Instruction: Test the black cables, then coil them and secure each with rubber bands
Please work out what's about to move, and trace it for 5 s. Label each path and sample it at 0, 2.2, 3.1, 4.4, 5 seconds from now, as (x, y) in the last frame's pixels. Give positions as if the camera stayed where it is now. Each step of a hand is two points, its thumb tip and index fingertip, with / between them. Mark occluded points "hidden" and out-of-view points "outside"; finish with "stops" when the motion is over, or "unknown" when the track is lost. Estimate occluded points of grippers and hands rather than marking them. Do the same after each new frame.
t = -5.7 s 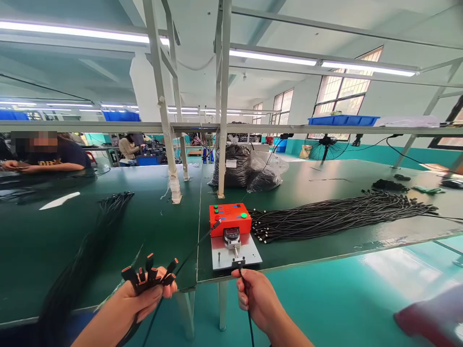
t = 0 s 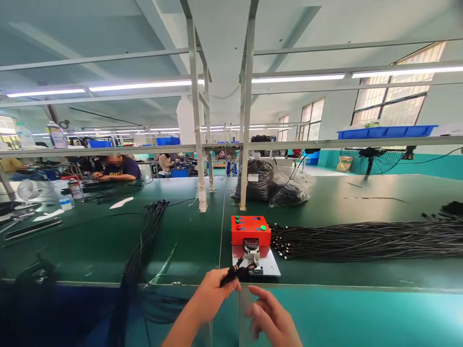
bundle of black cables: (132, 270) (171, 243) (175, 240) stops
left hand: (240, 278)/(241, 291) (252, 273)/(253, 291) (243, 269)/(244, 276) stops

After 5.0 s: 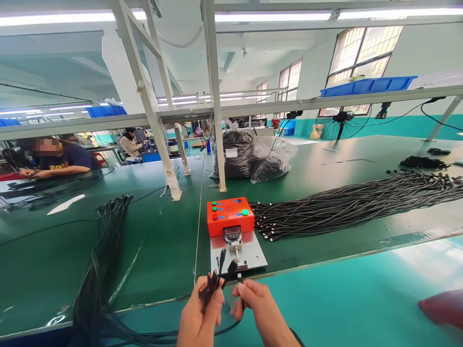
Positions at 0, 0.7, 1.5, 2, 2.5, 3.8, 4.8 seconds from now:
left hand: (220, 287)/(222, 288) (220, 289)/(222, 287) (215, 287)/(220, 289) (229, 291)/(236, 298) (215, 289)/(220, 291) (212, 286)/(215, 283) (231, 294)/(236, 296)
right hand: (235, 283)/(234, 299) (239, 273)/(237, 292) (239, 265)/(236, 282) (247, 276)/(236, 276) (238, 270)/(240, 286) (242, 271)/(234, 286) (236, 294)/(227, 282)

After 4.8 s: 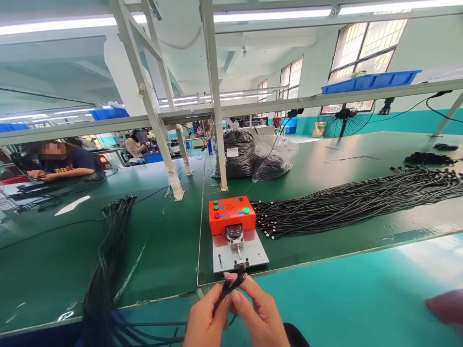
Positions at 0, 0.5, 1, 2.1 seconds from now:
left hand: (233, 290)/(238, 293) (213, 282)/(221, 283) (224, 287)/(225, 284) (220, 287)/(221, 287)
right hand: (238, 290)/(229, 279) (243, 273)/(238, 282) (244, 266)/(238, 275) (243, 271)/(239, 289)

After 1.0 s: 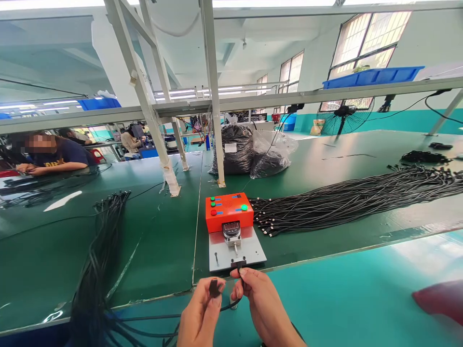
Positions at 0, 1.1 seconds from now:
right hand: (240, 265)/(234, 274) (239, 270)/(236, 289)

